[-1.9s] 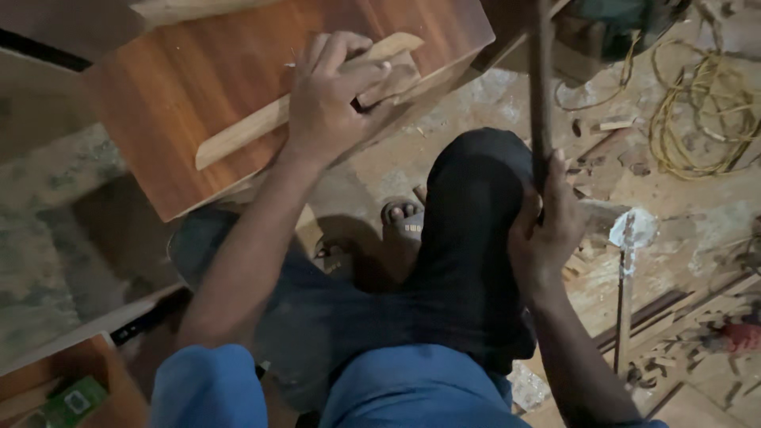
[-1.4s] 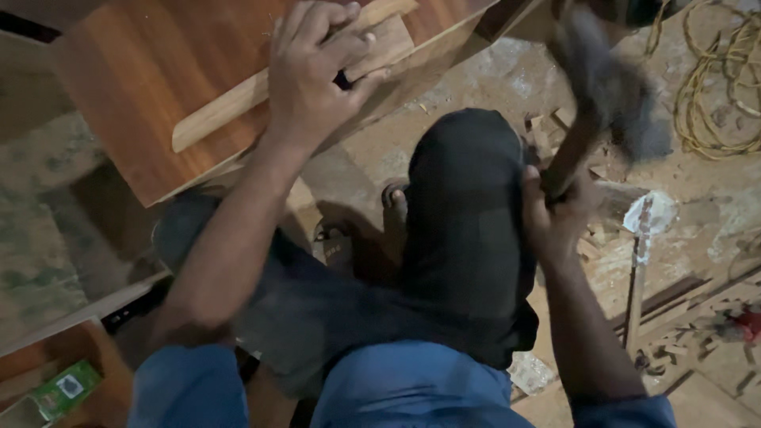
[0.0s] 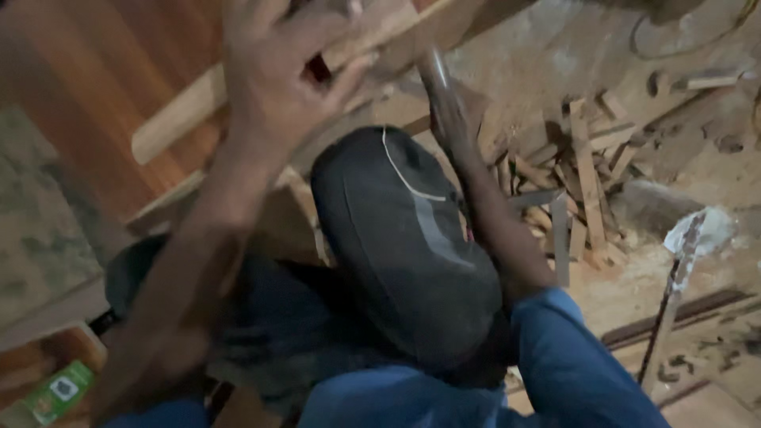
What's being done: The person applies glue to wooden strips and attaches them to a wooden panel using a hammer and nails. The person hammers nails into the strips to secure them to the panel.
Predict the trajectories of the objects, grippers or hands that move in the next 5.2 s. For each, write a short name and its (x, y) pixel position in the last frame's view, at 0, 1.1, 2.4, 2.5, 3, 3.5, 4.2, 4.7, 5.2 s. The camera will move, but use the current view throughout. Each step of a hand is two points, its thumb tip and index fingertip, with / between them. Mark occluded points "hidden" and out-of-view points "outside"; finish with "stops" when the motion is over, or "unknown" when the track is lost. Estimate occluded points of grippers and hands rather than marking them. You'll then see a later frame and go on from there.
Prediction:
hammer with wooden handle: (440, 89) (549, 185) (465, 192) (481, 186) (466, 111) (341, 76) (323, 82) (304, 80) (351, 65)
drawer with reddish wood front panel: (167, 71) (193, 64) (89, 89) stops
wooden strip with angled ends: (268, 65) (242, 42) (227, 37) stops
small wooden block: (369, 33) (277, 59) (260, 70) (260, 70) (260, 70) (260, 70) (260, 70) (260, 70) (252, 56)
left hand: (367, 60)/(347, 23) (271, 95)/(247, 72) outside outside (223, 18)/outside (220, 22)/(188, 4) (233, 28)/(183, 10) (222, 29)/(182, 15) (218, 76)/(191, 54)
right hand: (435, 88)/(441, 94) (520, 193)/(525, 203) (488, 239)/(492, 241) (493, 225)/(506, 239) (445, 247)/(454, 226) (415, 208)/(433, 177) (408, 197)/(403, 141) (391, 213)/(366, 161) (421, 197)/(416, 147)

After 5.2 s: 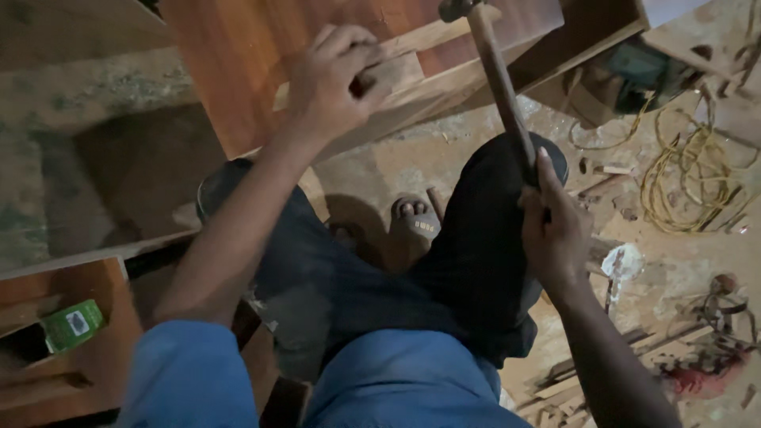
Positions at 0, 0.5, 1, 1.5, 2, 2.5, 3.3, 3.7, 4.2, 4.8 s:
hammer with wooden handle: (502, 93) (497, 98) (477, 104) (483, 98) (504, 82) (472, 110) (471, 88) (497, 70) (482, 100) (559, 98)
small wooden block: (395, 74) (396, 73) (401, 73) (398, 71) (391, 78) (392, 85) (390, 76) (393, 74) (391, 72) (329, 121)
left hand: (383, 79)/(377, 57) (381, 101)/(379, 64) (388, 95)/(379, 68) (397, 97)/(385, 71) (396, 100)/(383, 76) (397, 109)/(386, 78) (395, 102)/(381, 70) (397, 98)/(383, 74) (395, 90)/(384, 76) outside
right hand: (532, 191)/(543, 153) (533, 195)/(541, 154) (528, 196)/(531, 155) (535, 190)/(539, 152) (540, 173)/(552, 136) (533, 183)/(527, 154) (531, 177)/(529, 139) (538, 167)/(549, 130) (509, 200)/(522, 161) (541, 199)/(568, 166)

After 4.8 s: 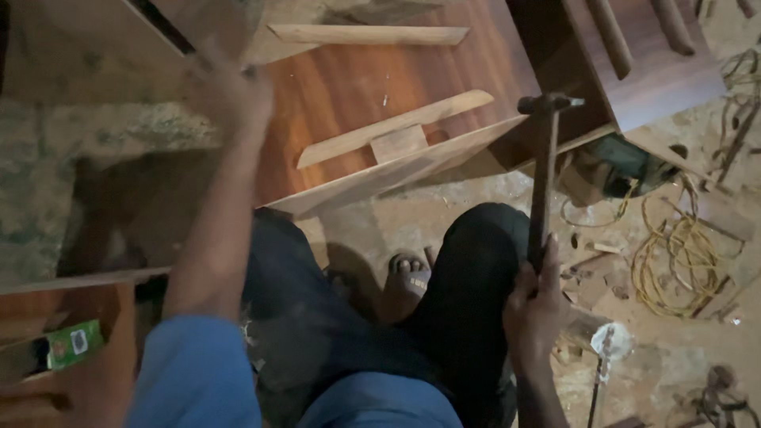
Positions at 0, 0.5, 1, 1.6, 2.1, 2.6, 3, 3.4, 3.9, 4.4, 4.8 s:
hammer with wooden handle: (543, 178) (516, 104) (584, 175) (585, 171) (581, 164) (579, 157) (429, 172) (378, 186) (353, 184) (339, 186) (342, 187)
drawer with reddish wood front panel: (386, 95) (366, 117) (346, 123) stops
wooden strip with angled ends: (369, 34) (369, 34) (369, 34) (365, 108) (357, 100) (358, 82) stops
left hand: (252, 66)/(208, 43) (235, 142)/(232, 137) (225, 133)/(225, 121) (354, 110)/(358, 100) (372, 101)/(374, 106) (366, 107)/(367, 98) (261, 136)/(258, 128) (267, 143)/(255, 123) (268, 145)/(252, 125) (268, 150)/(246, 133) (272, 148)/(248, 135)
right hand: (529, 264)/(552, 237) (498, 167)/(493, 169) (542, 219)/(537, 221) (543, 214)/(542, 211) (541, 206)/(539, 211) (536, 202)/(536, 197) (439, 265)/(448, 248) (409, 269)/(421, 249) (401, 260)/(407, 238) (399, 257)/(388, 216) (403, 263)/(393, 220)

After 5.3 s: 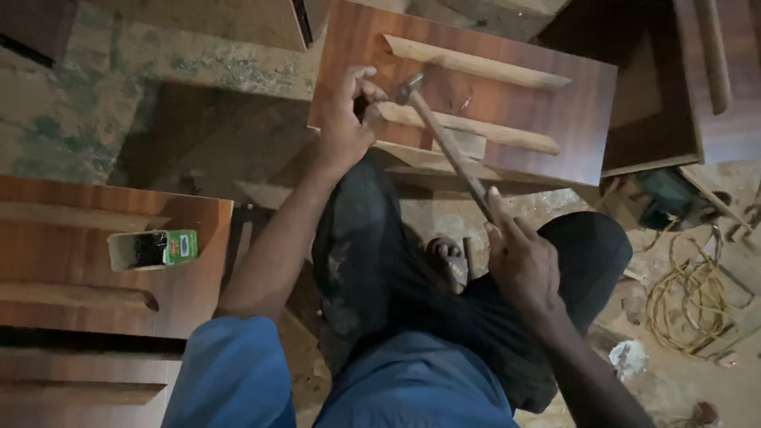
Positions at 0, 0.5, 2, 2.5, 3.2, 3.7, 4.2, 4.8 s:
hammer with wooden handle: (452, 152) (509, 153) (479, 156) (467, 144) (464, 136) (490, 125) (467, 137) (507, 117)
small wooden block: (461, 144) (464, 145) (398, 122) (400, 114) (397, 111) (398, 106) (396, 103) (395, 94)
left hand: (374, 102)/(373, 67) (451, 160)/(452, 149) (390, 144)/(391, 93) (396, 140)/(388, 91) (395, 141)/(384, 87) (398, 143)/(385, 107) stops
right hand: (493, 230)/(496, 190) (521, 243)/(536, 210) (501, 233)/(510, 199) (502, 210)/(510, 179) (505, 201)/(509, 168) (528, 195)/(531, 167) (509, 191)/(508, 172) (521, 181)/(530, 156)

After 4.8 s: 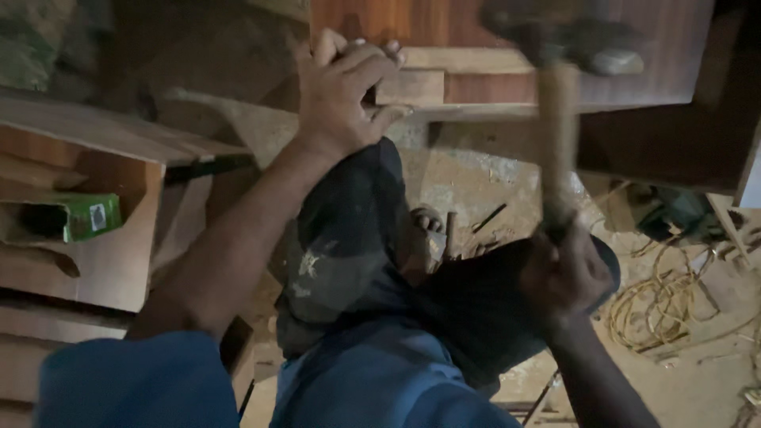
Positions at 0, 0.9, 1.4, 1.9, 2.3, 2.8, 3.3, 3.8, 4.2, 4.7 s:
hammer with wooden handle: (558, 137) (494, 126) (592, 250) hidden hidden hidden hidden hidden hidden hidden
drawer with reddish wood front panel: (505, 33) (505, 33) (505, 33) (516, 28) (496, 27) (504, 29) (468, 20) (530, 31) (522, 33) (485, 70)
small wooden block: (410, 87) (403, 124) (438, 140) (482, 156) (537, 223) (537, 223) (565, 140) (653, 238) (611, 208) (589, 180)
left hand: (405, 119)/(397, 71) (402, 101)/(393, 58) (398, 96)/(397, 71) (402, 94)/(405, 65) (392, 7)/outside outside (370, 117)/(357, 124) (483, 189)/(500, 177) (407, 4)/outside (380, 90)/(379, 80)
right hand: (547, 222)/(570, 201) (512, 225)/(531, 183) (544, 319)/(577, 292) (502, 301)/(501, 291) (492, 311)/(493, 302) (491, 210)/(535, 176) (491, 108)/(524, 63) (559, 167)/(606, 140) (551, 160)/(592, 143) (547, 158)/(606, 145)

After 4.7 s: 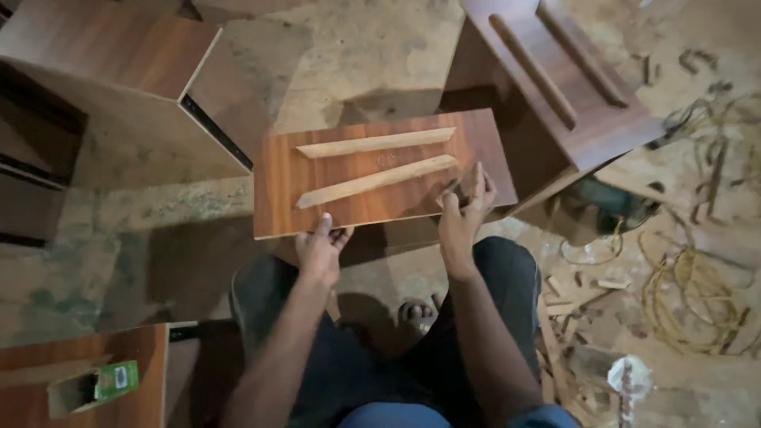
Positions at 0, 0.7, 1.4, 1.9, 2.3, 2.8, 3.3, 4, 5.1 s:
drawer with reddish wood front panel: (380, 170) (404, 170) stops
wooden strip with angled ends: (377, 181) (402, 176) (402, 187) (463, 284) (461, 294) (461, 305) (443, 290) (408, 294) (410, 305)
small wooden block: (459, 190) (430, 191) (447, 191) stops
glue-coated spreading stick: (625, 398) (625, 398) (625, 398) outside outside outside (565, 304) (467, 300) (478, 278)
left hand: (327, 217)/(326, 212) (375, 198)/(376, 179) (389, 252)/(388, 240) (441, 307)/(448, 308) (444, 304)/(457, 300) (453, 307)/(474, 298) (428, 283)/(459, 276) (388, 288)/(419, 282) (391, 304)/(423, 291)
right hand: (452, 194)/(479, 165) (410, 201)/(453, 171) (600, 350)/(618, 348) outside outside outside (593, 400)/(591, 361) (534, 368)/(526, 342) (547, 332)/(541, 319)

